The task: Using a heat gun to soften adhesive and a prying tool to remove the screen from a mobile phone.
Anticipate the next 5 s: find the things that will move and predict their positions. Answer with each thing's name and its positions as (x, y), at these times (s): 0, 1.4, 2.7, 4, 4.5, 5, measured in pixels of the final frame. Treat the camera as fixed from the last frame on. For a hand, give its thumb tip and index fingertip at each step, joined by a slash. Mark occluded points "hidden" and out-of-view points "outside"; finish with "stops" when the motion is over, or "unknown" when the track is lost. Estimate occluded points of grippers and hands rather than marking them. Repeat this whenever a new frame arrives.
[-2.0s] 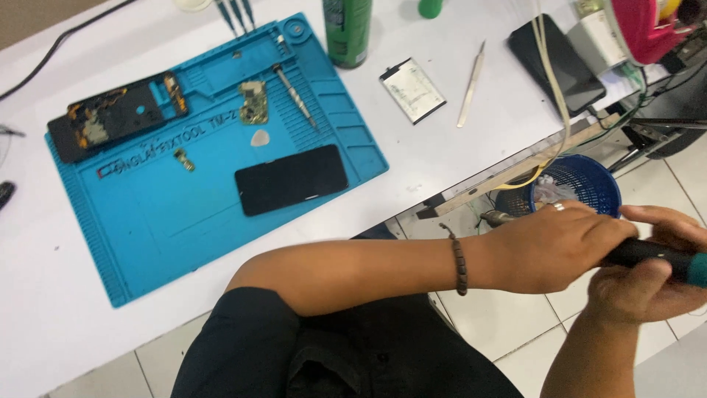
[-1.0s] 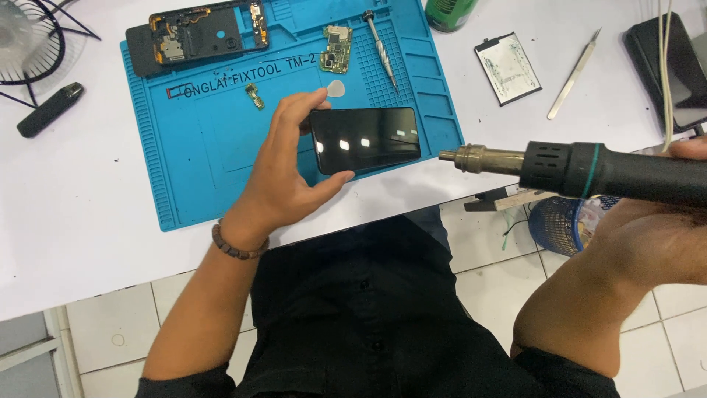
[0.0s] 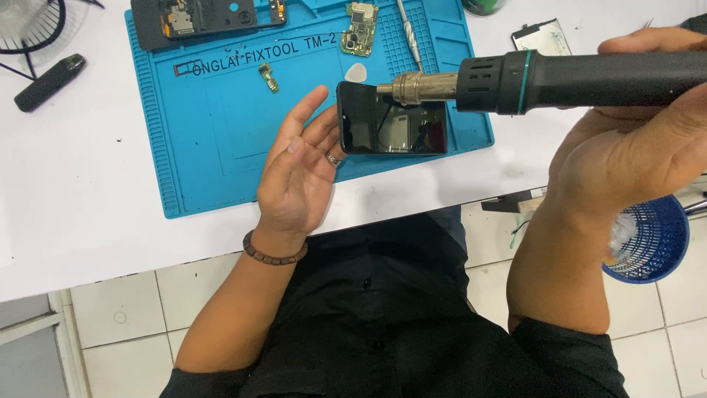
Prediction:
black and teal heat gun: (569, 81) (566, 127) (594, 96) (550, 53) (535, 73) (543, 111)
right hand: outside/(665, 57) (704, 104)/(642, 101) (695, 83)/(644, 75) (663, 42)/(599, 29) (644, 57)/(589, 56) (647, 91)/(601, 91)

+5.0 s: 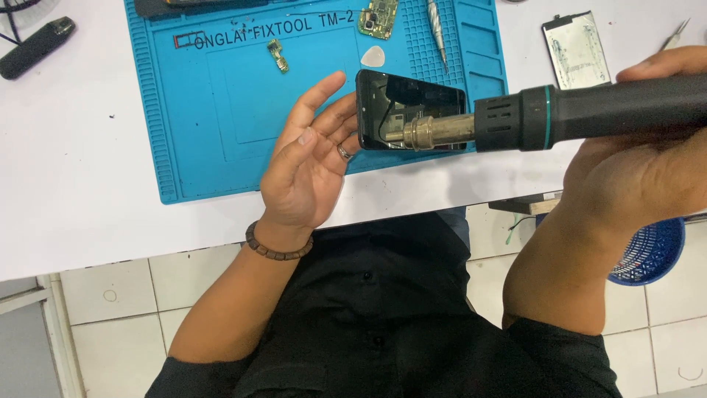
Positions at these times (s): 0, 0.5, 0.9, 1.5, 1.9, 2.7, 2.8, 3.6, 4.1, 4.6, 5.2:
black and teal heat gun: (585, 114) (604, 132) (626, 142) (636, 104) (626, 71) (592, 50) (588, 51) (574, 98) (573, 113) (584, 119) (596, 123)
right hand: outside/(654, 95) outside/(666, 114) outside/(685, 128) outside/(689, 87) outside/(674, 54) outside/(649, 33) outside/(645, 33) outside/(644, 85) (704, 99)/(639, 99) outside/(644, 99) outside/(658, 107)

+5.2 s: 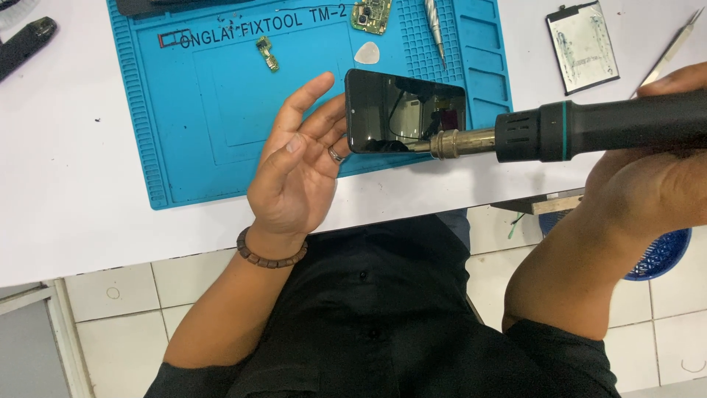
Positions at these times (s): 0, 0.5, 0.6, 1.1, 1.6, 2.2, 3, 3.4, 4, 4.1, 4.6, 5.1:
black and teal heat gun: (602, 126) (615, 129) (620, 130) (648, 134) (645, 139) (604, 113) (606, 133) (634, 138) (643, 66) (639, 61) (594, 51) (594, 54)
right hand: outside/(670, 108) outside/(679, 113) outside/(684, 115) outside/(706, 122) outside/(706, 126) outside outside outside/(696, 124) outside outside outside outside

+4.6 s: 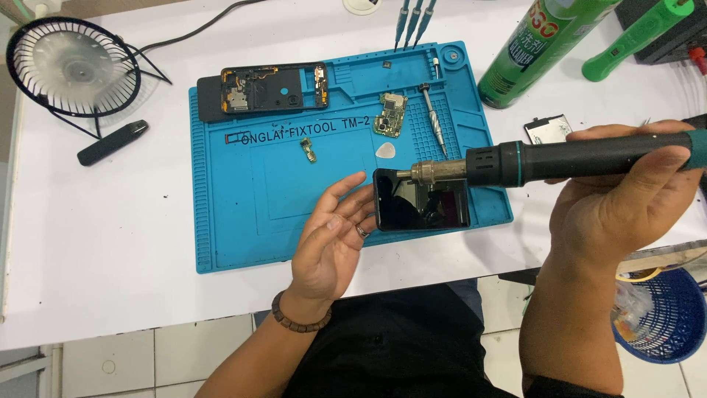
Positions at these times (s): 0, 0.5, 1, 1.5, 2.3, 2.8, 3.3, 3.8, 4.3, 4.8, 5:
black and teal heat gun: (555, 160) (555, 162) (578, 155) (598, 163) (607, 201) (584, 221) (556, 197) (549, 155) (580, 159) (598, 165) (607, 173)
right hand: (681, 150)/(644, 132) (683, 155)/(648, 134) (706, 142)/(672, 128) outside/(693, 138) outside/(706, 163) outside/(683, 188) (686, 196)/(655, 168) (674, 148)/(640, 122) (705, 147)/(669, 130) outside/(686, 140) outside/(697, 146)

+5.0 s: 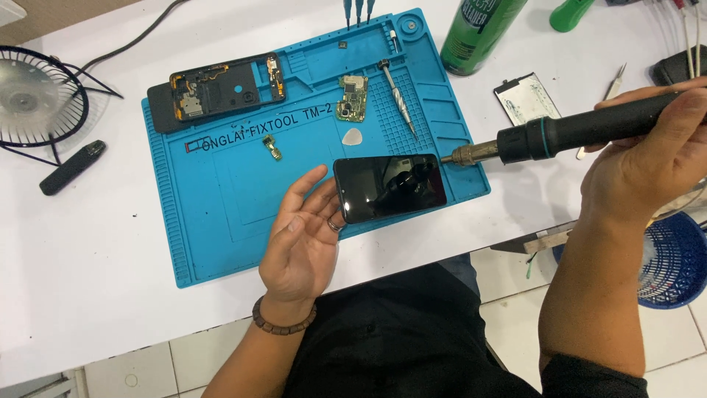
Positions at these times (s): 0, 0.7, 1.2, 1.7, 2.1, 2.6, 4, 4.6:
black and teal heat gun: (574, 130) (577, 173) (525, 184) (498, 128) (537, 122) (557, 125) (513, 169) (568, 174)
right hand: (701, 98)/(666, 88) outside/(678, 121) (659, 170)/(628, 135) (616, 105)/(587, 82) (668, 92)/(632, 79) (676, 91)/(646, 81) (636, 143)/(611, 111) (674, 150)/(616, 158)

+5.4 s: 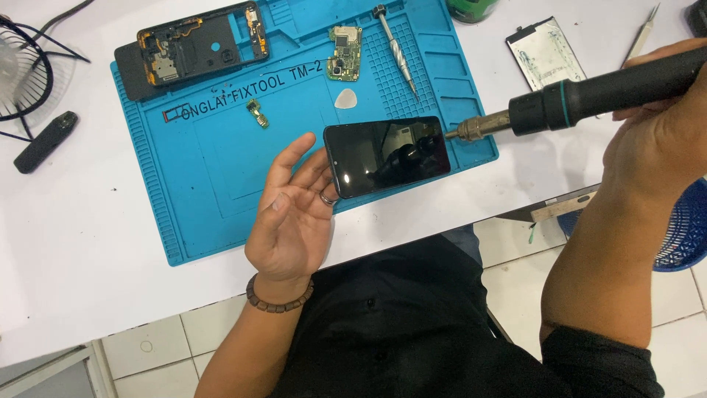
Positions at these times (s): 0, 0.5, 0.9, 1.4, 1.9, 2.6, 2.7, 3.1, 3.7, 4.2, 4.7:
black and teal heat gun: (597, 94) (577, 70) (548, 64) (523, 74) (523, 80) (533, 132) (534, 132) (552, 134) (577, 136) (593, 135) (607, 131)
right hand: outside/(641, 72) (693, 26)/(623, 49) (668, 21)/(594, 35) (661, 36)/(623, 6) (658, 44)/(627, 11) (661, 81)/(602, 94) (663, 83)/(595, 102) (676, 106)/(601, 110) (694, 115)/(624, 110) (704, 117)/(640, 108) (701, 117)/(649, 108)

